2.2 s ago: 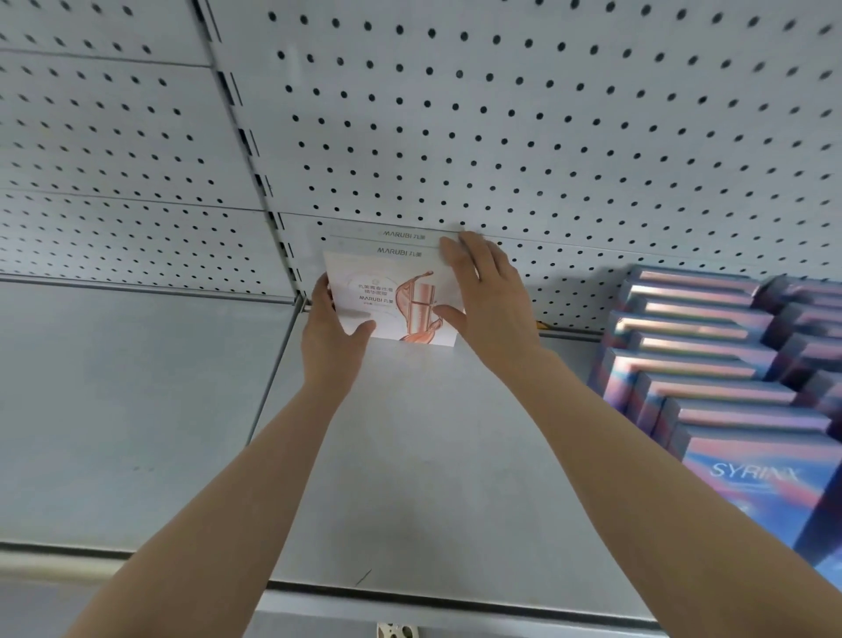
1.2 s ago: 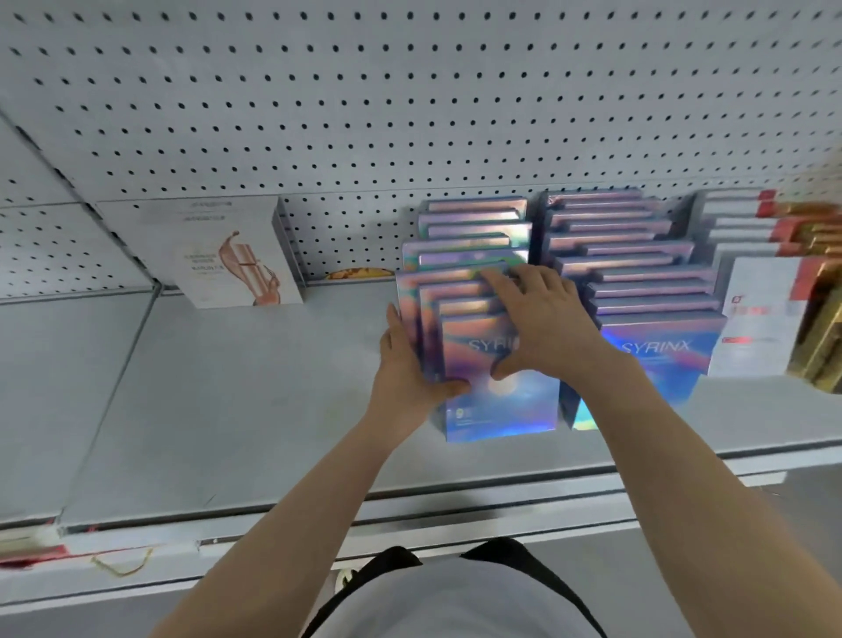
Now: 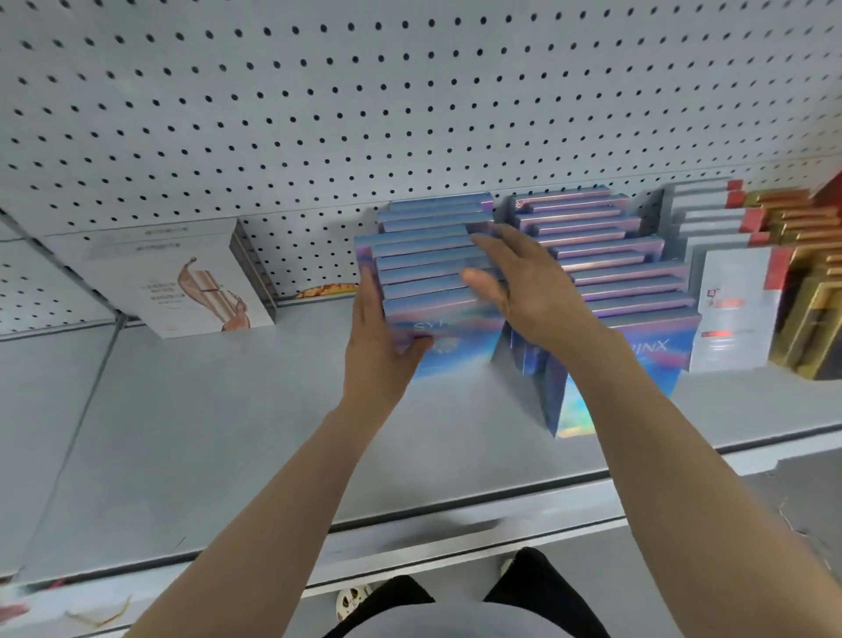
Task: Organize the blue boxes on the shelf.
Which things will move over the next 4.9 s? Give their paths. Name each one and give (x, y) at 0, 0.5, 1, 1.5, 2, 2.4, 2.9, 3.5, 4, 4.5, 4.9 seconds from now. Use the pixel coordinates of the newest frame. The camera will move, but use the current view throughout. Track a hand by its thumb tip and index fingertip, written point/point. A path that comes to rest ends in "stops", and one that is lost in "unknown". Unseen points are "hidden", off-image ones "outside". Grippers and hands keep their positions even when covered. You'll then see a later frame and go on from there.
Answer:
row of blue SYRINX boxes: (434, 283) (442, 286) (442, 286) (442, 286) (452, 276) (430, 285) (424, 283) (431, 282) (441, 275) (430, 278) (426, 275)
row of blue SYRINX boxes: (608, 296) (556, 297) (541, 296) (523, 272) (522, 289) (529, 295) (517, 297) (516, 290) (511, 282) (501, 285) (495, 286)
single blue SYRINX box: (638, 366) (631, 376) (617, 375) (579, 335) (569, 343) (569, 343) (569, 343) (569, 343) (556, 345) (537, 349) (525, 351)
left hand: (428, 340)/(364, 259) (527, 338)/(512, 292) (591, 379)/(572, 306) (552, 341)/(545, 298) (543, 293)/(482, 245) (413, 246)/(350, 230) (415, 247)/(365, 225) (409, 229)/(348, 193) (520, 338)/(481, 267) (519, 343)/(465, 265) (498, 335)/(465, 267)
right hand: (465, 274)/(478, 240) (586, 308)/(579, 262) (626, 370)/(608, 272) (590, 336)/(584, 253) (573, 204)/(603, 179) (552, 205)/(579, 188) (509, 208)/(528, 185) (552, 189)/(570, 170) (583, 249)/(606, 220) (543, 247)/(572, 225) (536, 239)/(561, 217)

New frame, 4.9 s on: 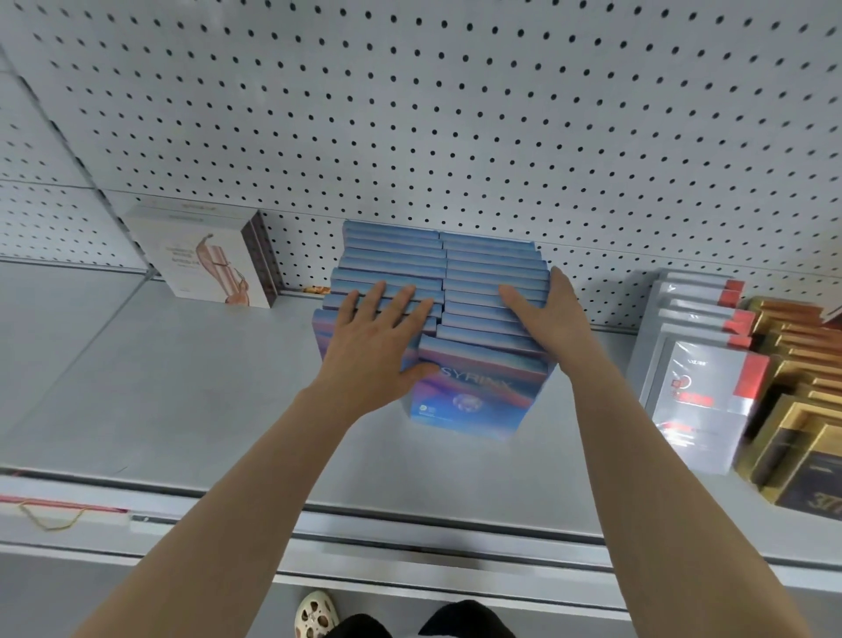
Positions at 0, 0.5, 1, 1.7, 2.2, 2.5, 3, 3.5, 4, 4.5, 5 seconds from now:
single blue SYRINX box: (474, 388) (469, 387) (475, 389) (470, 388) (392, 381) (368, 365) (381, 369) (369, 365) (369, 365) (369, 365) (381, 368)
left hand: (438, 363)/(427, 295) (445, 365)/(422, 288) (463, 371)/(420, 293) (443, 377)/(447, 329) (344, 366)/(357, 343) (343, 375)/(310, 318) (389, 360)/(380, 289) (376, 258)/(342, 226) (384, 253)/(353, 228) (383, 252)/(343, 219) (393, 366)/(407, 282)
right hand: (502, 286)/(540, 273) (508, 283)/(543, 266) (511, 304)/(531, 290) (451, 396)/(472, 297) (487, 357)/(476, 301) (480, 377)/(475, 301) (441, 358)/(467, 293) (489, 260)/(531, 245) (486, 259)/(517, 248) (485, 257)/(521, 242) (464, 374)/(469, 291)

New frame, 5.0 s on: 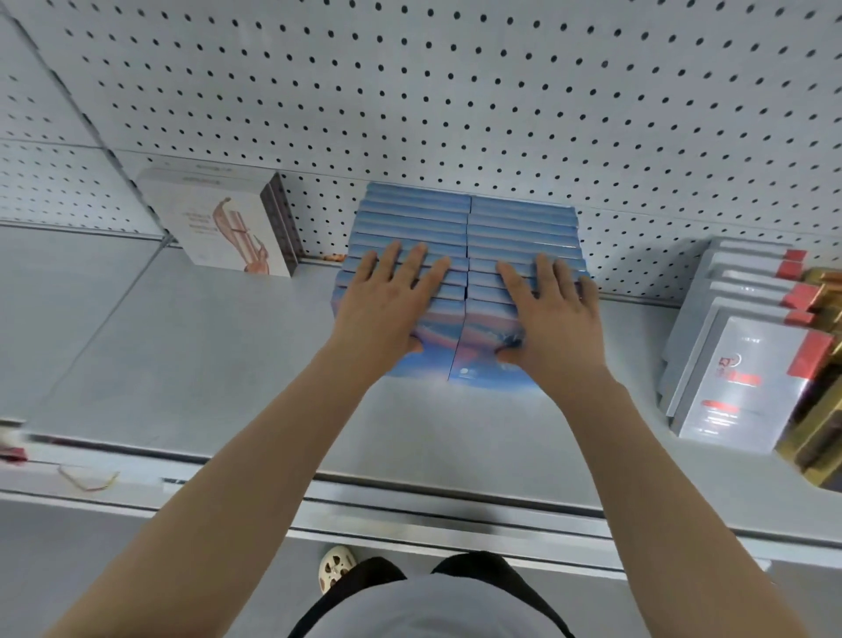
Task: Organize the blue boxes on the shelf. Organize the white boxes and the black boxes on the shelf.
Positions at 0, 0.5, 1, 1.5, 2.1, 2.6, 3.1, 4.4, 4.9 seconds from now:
row of blue SYRINX boxes: (518, 283) (519, 281) (514, 278) (492, 286) stops
single blue SYRINX box: (410, 342) (413, 339) (413, 336) (376, 331) (376, 331) (376, 331) (376, 331) (376, 331) hidden
row of white boxes with red corners: (743, 350) (743, 350) (743, 350) (743, 350) (726, 350) (723, 297) (671, 289) (604, 334) (604, 334)
left hand: (423, 340)/(441, 250) (421, 339)/(436, 259) (416, 350)/(430, 271) (538, 350)/(535, 285) (732, 381)/(701, 342) (743, 333)/(684, 268) (718, 322)/(688, 251) (718, 379)/(677, 348) outside/(825, 395)
right hand: (498, 349)/(506, 261) (502, 352)/(511, 278) (499, 351)/(509, 273) (646, 379)/(674, 289) (762, 384)/(778, 304) (779, 274)/(820, 231) (727, 260)/(748, 226) outside outside

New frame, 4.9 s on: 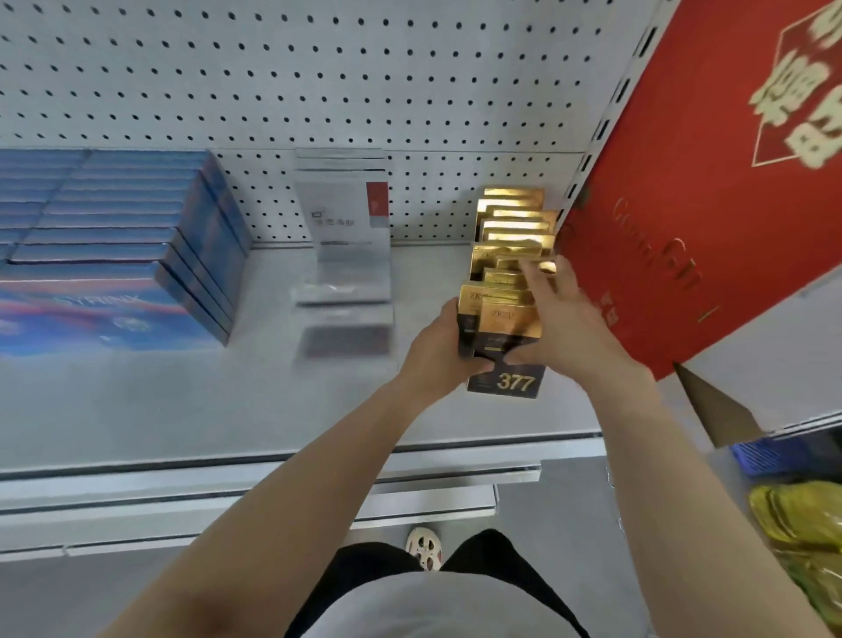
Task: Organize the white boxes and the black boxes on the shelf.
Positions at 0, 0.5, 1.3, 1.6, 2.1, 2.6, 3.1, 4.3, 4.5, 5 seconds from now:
row of white boxes with red corners: (343, 253) (343, 253) (343, 253) (343, 253) (343, 253) (343, 253) (343, 253) (344, 297) (340, 289) (342, 222)
row of black and gold 377 boxes: (508, 292) (505, 262) (512, 264) (509, 269) (507, 268) (501, 256) (502, 253) (513, 248) stops
left hand: (492, 365)/(471, 304) (491, 325)/(463, 252) (512, 279)/(478, 220) (480, 198)/(493, 205) (480, 194)/(486, 193) (503, 328)/(488, 249) (511, 315)/(485, 243) (347, 424)/(304, 327) (342, 398)/(301, 318) (339, 267)/(295, 210)
right hand: (508, 361)/(526, 253) (502, 320)/(510, 239) (534, 193)/(551, 185) (528, 189)/(531, 198) (522, 188)/(513, 188) (495, 245)/(521, 221) (535, 221)/(541, 201) (345, 417)/(368, 306) (364, 408)/(367, 305) (356, 245)/(370, 167)

